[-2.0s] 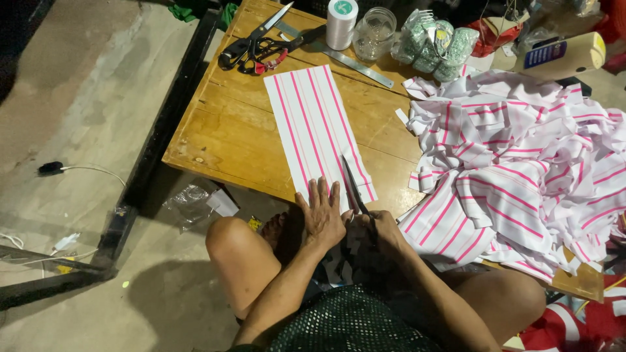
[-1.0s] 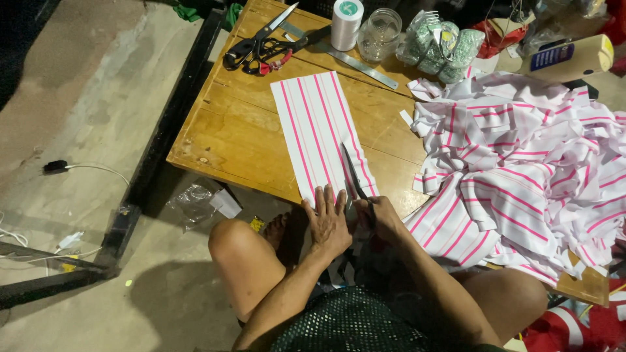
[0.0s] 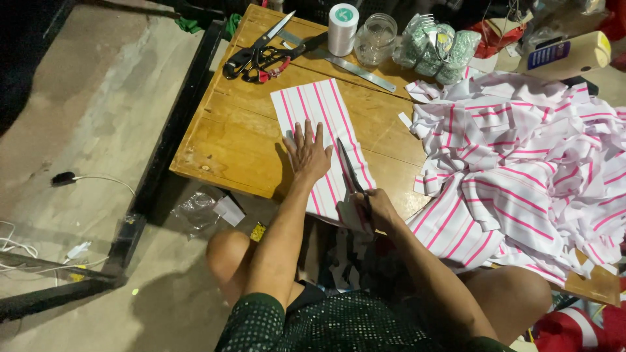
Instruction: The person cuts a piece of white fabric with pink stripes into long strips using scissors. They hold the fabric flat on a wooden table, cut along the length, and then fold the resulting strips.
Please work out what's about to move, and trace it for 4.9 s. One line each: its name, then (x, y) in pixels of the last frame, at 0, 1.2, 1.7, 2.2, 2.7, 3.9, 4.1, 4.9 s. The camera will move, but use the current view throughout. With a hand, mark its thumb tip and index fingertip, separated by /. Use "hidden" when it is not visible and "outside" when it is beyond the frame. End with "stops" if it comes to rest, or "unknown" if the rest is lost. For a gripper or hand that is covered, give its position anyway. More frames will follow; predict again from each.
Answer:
black-handled scissors: (356, 183) (354, 167) (350, 158) (347, 147) (345, 139) (337, 119) (338, 118) (341, 115)
right hand: (351, 197)/(356, 208) (349, 180)/(353, 190) (343, 169)/(350, 179) (336, 156)/(345, 167) (336, 145)/(341, 156) (329, 124)/(336, 138) (328, 122)/(336, 135) (335, 129)/(339, 135)

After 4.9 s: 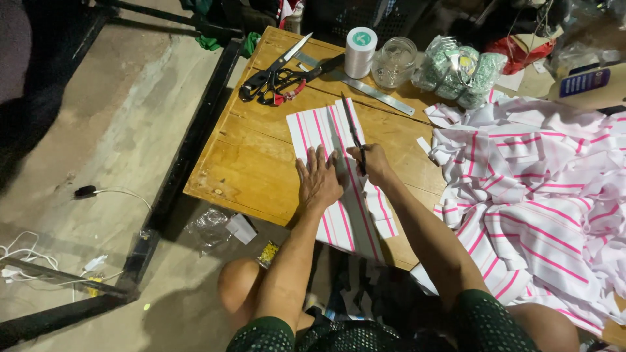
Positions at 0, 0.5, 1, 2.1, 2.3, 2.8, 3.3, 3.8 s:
black-handled scissors: (356, 138) (359, 223) (355, 220) (400, 209) (401, 211) (397, 212) (413, 276) (405, 280)
white pink-striped fabric piece: (334, 177) (325, 173) (326, 171) (340, 179) (339, 171) (340, 161) stops
white pink-striped fabric strip: (372, 176) (372, 176) (396, 170) hidden hidden hidden hidden hidden
left hand: (339, 181)/(335, 152) (337, 168)/(329, 150) (393, 164)/(387, 158) (358, 175)/(353, 153) (358, 160)/(350, 139) (356, 140)/(346, 121) (365, 222)/(354, 199) (360, 225)/(342, 199)
right hand: (350, 152)/(354, 157) (372, 248)/(373, 240) (369, 243)/(370, 240) (405, 240)/(410, 235) (405, 243)/(411, 238) (406, 244)/(404, 242) (412, 307)/(425, 318) (407, 305)/(419, 316)

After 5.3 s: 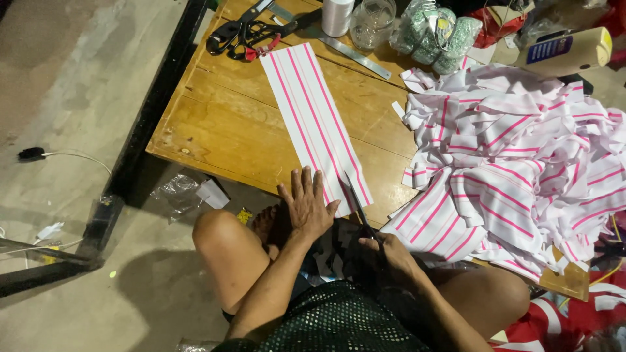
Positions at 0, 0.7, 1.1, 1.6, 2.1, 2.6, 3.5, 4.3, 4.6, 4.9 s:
black-handled scissors: (363, 217) (360, 208) (355, 197) (351, 189) (346, 176) (343, 167) (336, 152) (335, 144) (328, 124) (327, 126)
left hand: (340, 200)/(318, 173) (340, 204)/(319, 175) (340, 205)/(319, 175) (339, 209)/(319, 176) (328, 218)/(319, 176) (334, 213)/(318, 177) (337, 209)/(318, 180) (328, 186)/(313, 157) stops
right hand: (357, 242)/(367, 252) (351, 228)/(360, 240) (348, 216)/(353, 223) (344, 204)/(352, 216) (342, 189)/(348, 200) (339, 179)/(347, 190) (326, 162)/(337, 177) (326, 156)/(336, 167) (321, 130)/(331, 145) (320, 136)/(329, 149)

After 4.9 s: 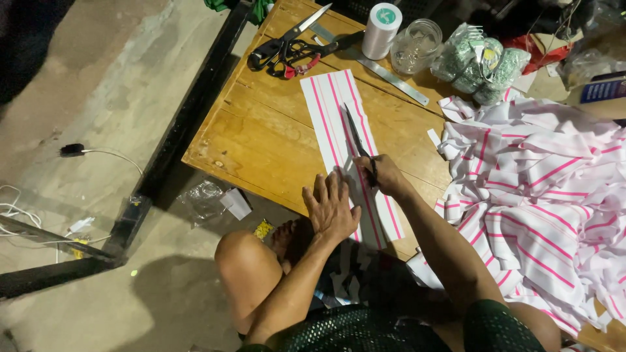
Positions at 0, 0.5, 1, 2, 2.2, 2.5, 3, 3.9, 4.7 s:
black-handled scissors: (361, 150) (357, 137) (353, 124) (351, 113) (350, 135) (358, 193) (360, 202) (349, 190) (413, 199)
white pink-striped fabric piece: (349, 155) (349, 156) (349, 156) (350, 159) (341, 160) (344, 162) (342, 164) (333, 158) (350, 169)
white pink-striped fabric strip: hidden hidden hidden (374, 154) (374, 154) (374, 154) (374, 154) (615, 133) hidden
left hand: (359, 209)/(344, 185) (357, 207)/(343, 180) (355, 207)/(343, 179) (343, 209)/(343, 180) (355, 209)/(342, 183) (346, 199)/(340, 185) (375, 176)/(372, 157) (547, 135)/(556, 114) (359, 166)/(344, 132)
right hand: (353, 160)/(361, 172) (349, 146)/(358, 158) (345, 134)/(352, 146) (345, 122)/(350, 131) (348, 149)/(351, 159) (368, 221)/(370, 213) (367, 209)/(371, 211) (353, 210)/(358, 213) (417, 223)/(417, 222)

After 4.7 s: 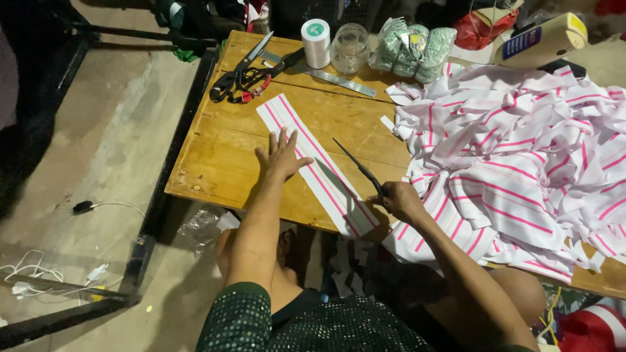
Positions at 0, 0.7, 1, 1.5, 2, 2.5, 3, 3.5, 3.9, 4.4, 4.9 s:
black-handled scissors: (372, 178) (380, 217) (396, 239) (380, 233) (380, 231) (375, 226) (367, 222) (361, 220) (361, 215) (349, 209) (349, 203)
white pink-striped fabric piece: (314, 165) (297, 151) (298, 150) (299, 150) (299, 150) (300, 149) (300, 149) (303, 151) (303, 151) (304, 153) (306, 159)
left hand: (312, 158)/(294, 132) (292, 143)/(266, 135) (334, 202)/(311, 183) (341, 211)/(316, 187) (342, 213)/(316, 186) (344, 215)/(317, 186) (345, 217)/(318, 187) (348, 220)/(320, 190) (348, 224)/(321, 192) (344, 228)/(325, 195) (340, 237)/(327, 200)
right hand: (380, 199)/(380, 199) (381, 236)/(396, 244) (401, 262)/(424, 267) (381, 257)/(396, 265) (381, 253)/(393, 260) (373, 248)/(389, 252) (367, 243)/(381, 248) (354, 239)/(370, 246) (359, 232)/(372, 239) (345, 225)/(359, 234) (347, 217)/(360, 224)

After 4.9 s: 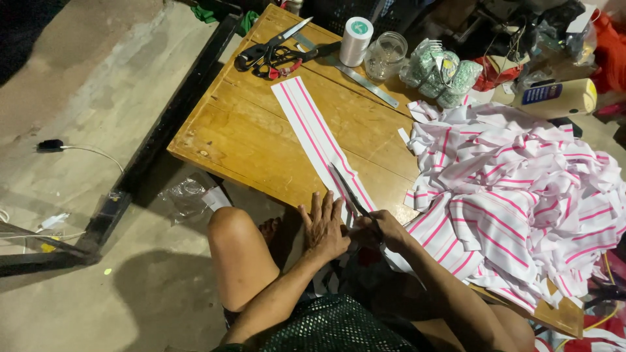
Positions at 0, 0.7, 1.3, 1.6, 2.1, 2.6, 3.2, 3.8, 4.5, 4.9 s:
black-handled scissors: (359, 207) (356, 204) (370, 221) (366, 215) (361, 212) (357, 206) (352, 198) (344, 187) (338, 176) (337, 176)
left hand: (345, 239)/(340, 199) (351, 244)/(346, 210) (336, 192)/(313, 162) (340, 195)/(313, 162) (339, 196)/(313, 162) (339, 198)/(313, 164) (339, 198)/(313, 164) (334, 201)/(312, 165) (328, 201)/(312, 165) (306, 150)/(290, 127)
right hand: (355, 220)/(364, 230) (356, 219)/(364, 229) (371, 235)/(381, 246) (359, 230)/(370, 237) (356, 230)/(365, 237) (354, 221)/(363, 231) (349, 214)/(359, 222) (340, 201)/(349, 209) (330, 187)/(342, 196) (332, 188)/(341, 196)

